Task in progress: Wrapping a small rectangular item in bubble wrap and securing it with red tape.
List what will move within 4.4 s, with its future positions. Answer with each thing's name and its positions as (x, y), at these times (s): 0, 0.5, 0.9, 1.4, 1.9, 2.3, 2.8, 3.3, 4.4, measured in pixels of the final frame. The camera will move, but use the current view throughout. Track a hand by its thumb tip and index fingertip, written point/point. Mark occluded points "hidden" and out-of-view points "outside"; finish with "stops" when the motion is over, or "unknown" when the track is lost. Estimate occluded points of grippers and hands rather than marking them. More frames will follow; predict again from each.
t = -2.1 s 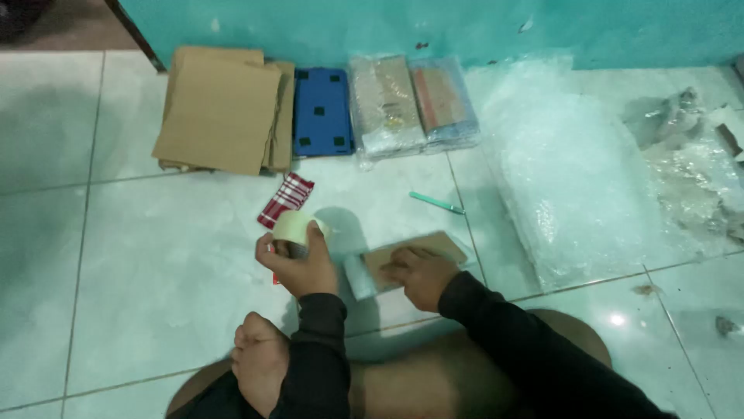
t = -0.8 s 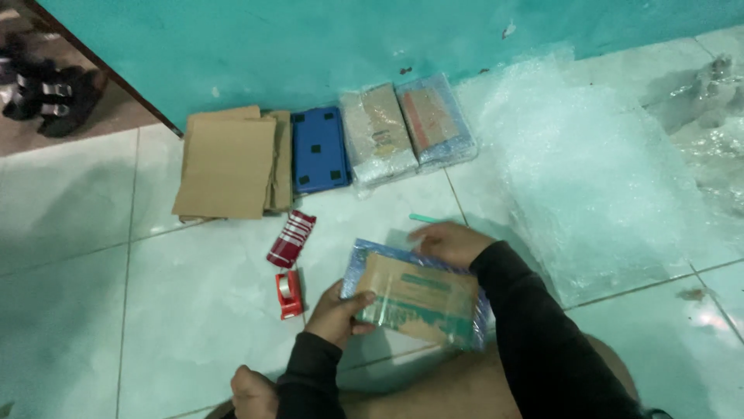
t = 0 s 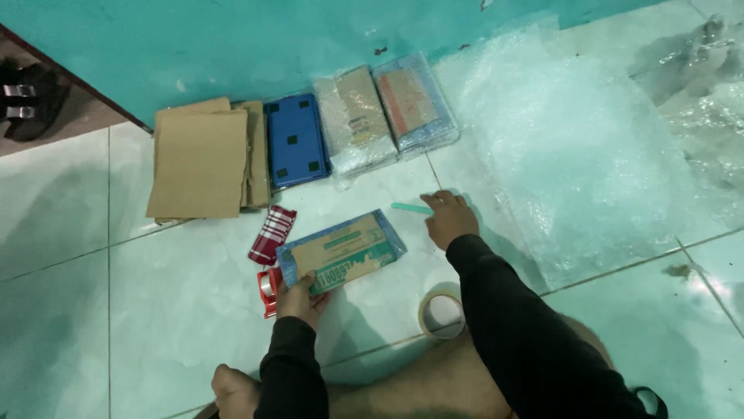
flat blue package with green-printed cardboard: (341, 253) (338, 244) (331, 239) (329, 239) (342, 236) (367, 232) stops
green utility knife: (416, 209) (419, 185) (413, 180) (395, 187) (402, 190) stops
single sheet of bubble wrap: hidden hidden hidden hidden hidden hidden (550, 177) (561, 172) (537, 213)
left hand: (312, 271)/(294, 273) (320, 268)/(295, 268) (319, 265)/(286, 263) (319, 262)/(286, 260) (326, 265)/(292, 256) (478, 226)/(466, 215) (513, 232)/(489, 217) (523, 216)/(491, 203) (478, 212)/(479, 208)
right hand: (430, 220)/(424, 198) (433, 203)/(435, 193) (427, 198)/(426, 192) (409, 209)/(409, 198) (412, 206)/(419, 192) (551, 194)/(565, 188) (560, 211)/(556, 211) (668, 150)/(667, 145) (556, 291)/(538, 285)

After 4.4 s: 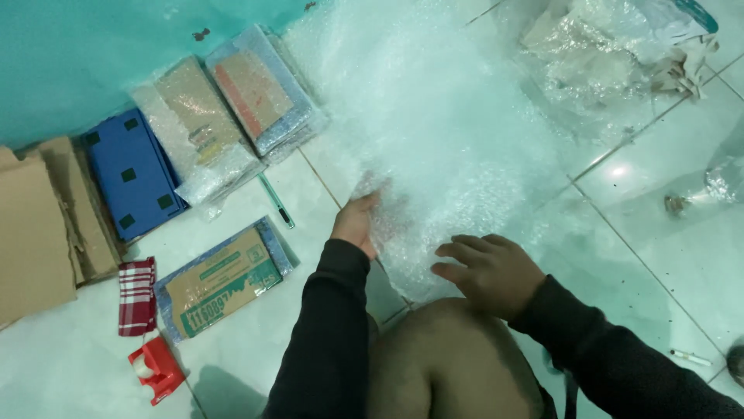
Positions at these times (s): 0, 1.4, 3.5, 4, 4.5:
single sheet of bubble wrap: (436, 175) (246, 225) hidden outside outside
left hand: (375, 193)/(380, 185) (170, 220)/(176, 212) (481, 243)/(493, 225) outside/(338, 415) outside
right hand: (457, 267)/(438, 266) (552, 106)/(566, 91) unknown

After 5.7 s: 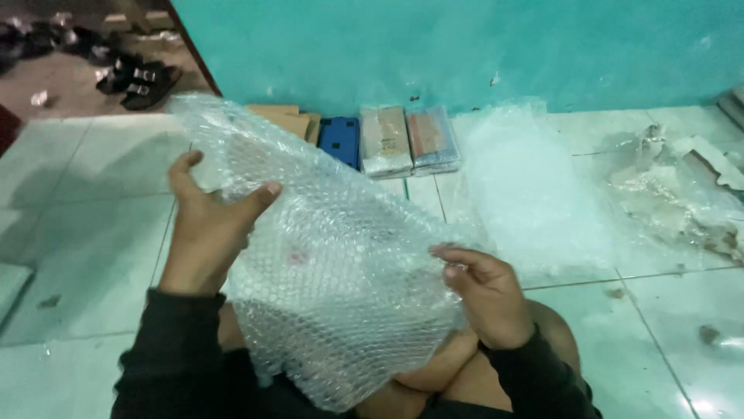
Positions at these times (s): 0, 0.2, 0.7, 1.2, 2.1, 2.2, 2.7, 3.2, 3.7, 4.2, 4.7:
roll of clear packing tape: (430, 287) (430, 287) (430, 287) (460, 294) (477, 250) stops
flat blue package with green-printed cardboard: (360, 219) (360, 219) (360, 219) (360, 219) (414, 194) (448, 182) (392, 210) (375, 226) (377, 230) (375, 234) (377, 215)
green utility knife: (407, 190) (407, 190) (407, 190) (407, 190) (407, 190) (407, 190) (407, 190) (407, 190) (407, 190) (441, 184) (439, 191)
single sheet of bubble wrap: (331, 256) (337, 238) (337, 223) (310, 192) (316, 163) (321, 167) (346, 200) (367, 220) (352, 181) (355, 192) (355, 192)
left hand: (278, 187)/(205, 155) (296, 190)/(264, 175) (290, 211)/(283, 202) (282, 198)/(282, 194) (312, 197)/(312, 192) (323, 204)/(320, 197) (320, 197)/(325, 201) (345, 219)/(342, 215) (350, 225)/(346, 219) (345, 228)/(341, 222) (350, 213)/(331, 206)
right hand: (446, 276)/(444, 250) (416, 263)/(414, 217) (408, 241)/(412, 225) (442, 284)/(453, 264) (446, 196)/(459, 197) (478, 193)/(493, 191) (430, 211)/(436, 216) (440, 203)/(451, 209) (427, 194)/(428, 190) (448, 195)/(459, 195) (403, 216)/(414, 220)

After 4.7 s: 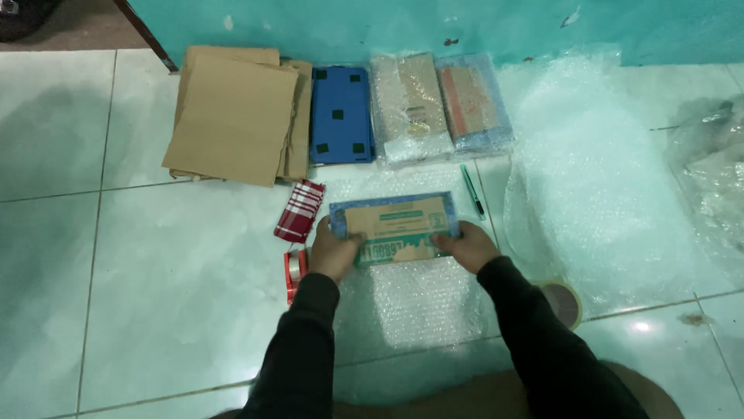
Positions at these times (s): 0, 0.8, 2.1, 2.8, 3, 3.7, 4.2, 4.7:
single sheet of bubble wrap: (405, 263) (405, 263) (405, 263) (402, 256) (399, 259) (400, 270) (398, 273) (390, 282)
red tape dispenser: (295, 276) (295, 276) (295, 276) (295, 276) (295, 276) (295, 276) (295, 276) (324, 282)
left hand: (364, 237)/(333, 218) (376, 246)/(355, 218) (373, 250)/(353, 221) (400, 257)/(403, 243) (399, 255)/(401, 244) (397, 262)/(369, 224) (396, 253)/(364, 221) (319, 231)/(302, 215)
right hand: (434, 238)/(444, 237) (433, 232)/(453, 216) (428, 239)/(450, 220) (392, 197)/(389, 172) (386, 197)/(387, 176) (412, 225)/(411, 221) (416, 222)/(415, 213) (407, 215)/(406, 205)

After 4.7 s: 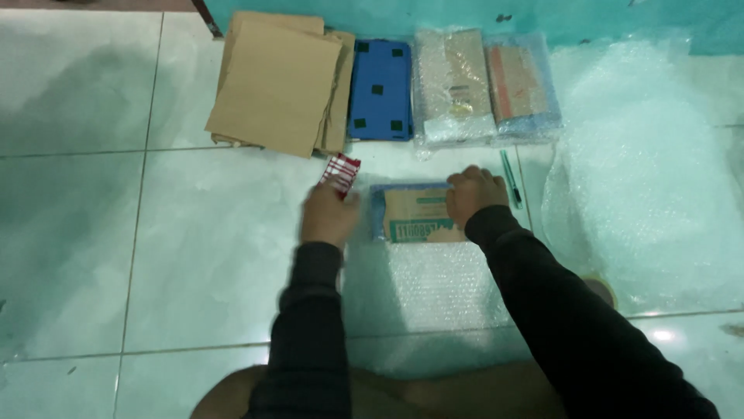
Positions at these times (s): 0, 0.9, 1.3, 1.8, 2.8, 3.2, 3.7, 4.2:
single sheet of bubble wrap: (428, 258) (447, 256) stops
red tape dispenser: (356, 251) (425, 265) (448, 263) (431, 251) (431, 251) (428, 249) (419, 257) (419, 258)
left hand: (362, 202)/(346, 186) (402, 263)/(398, 246) (434, 267)/(438, 244) (421, 255)/(421, 229) (420, 251)/(419, 224) (419, 249)/(416, 222) (424, 240)/(403, 227) (425, 233)/(408, 225)
right hand: (449, 194)/(449, 185) (425, 298)/(439, 271) (434, 299)/(450, 281) (442, 284)/(440, 297) (437, 282)/(431, 293) (434, 286)/(428, 296) (425, 292)/(423, 299) (423, 292)/(419, 299)

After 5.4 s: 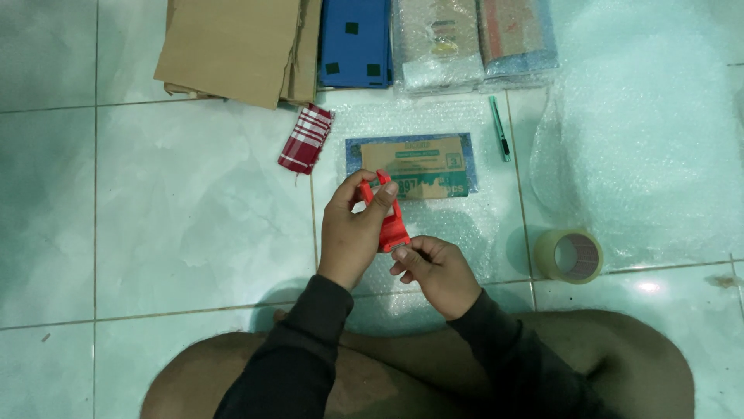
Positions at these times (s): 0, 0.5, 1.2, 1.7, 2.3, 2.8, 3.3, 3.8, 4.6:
red tape dispenser: (387, 213) (391, 212) (398, 208) (398, 207) (400, 207) (376, 202) (326, 217) (312, 209) (330, 189)
left hand: (387, 183)/(374, 178) (402, 194)/(379, 174) (414, 215)/(380, 167) (412, 220)/(374, 163) (422, 229)/(376, 167) (383, 189)/(357, 162) (323, 191)/(310, 184) (293, 192)/(276, 191) (420, 127)/(407, 102)
right hand: (399, 249)/(395, 257) (406, 247)/(405, 257) (414, 247)/(410, 254) (415, 252)/(413, 248) (420, 244)/(425, 244) (456, 217)/(454, 222) (453, 218)/(450, 219) (453, 210)/(447, 213) (444, 202)/(439, 203)

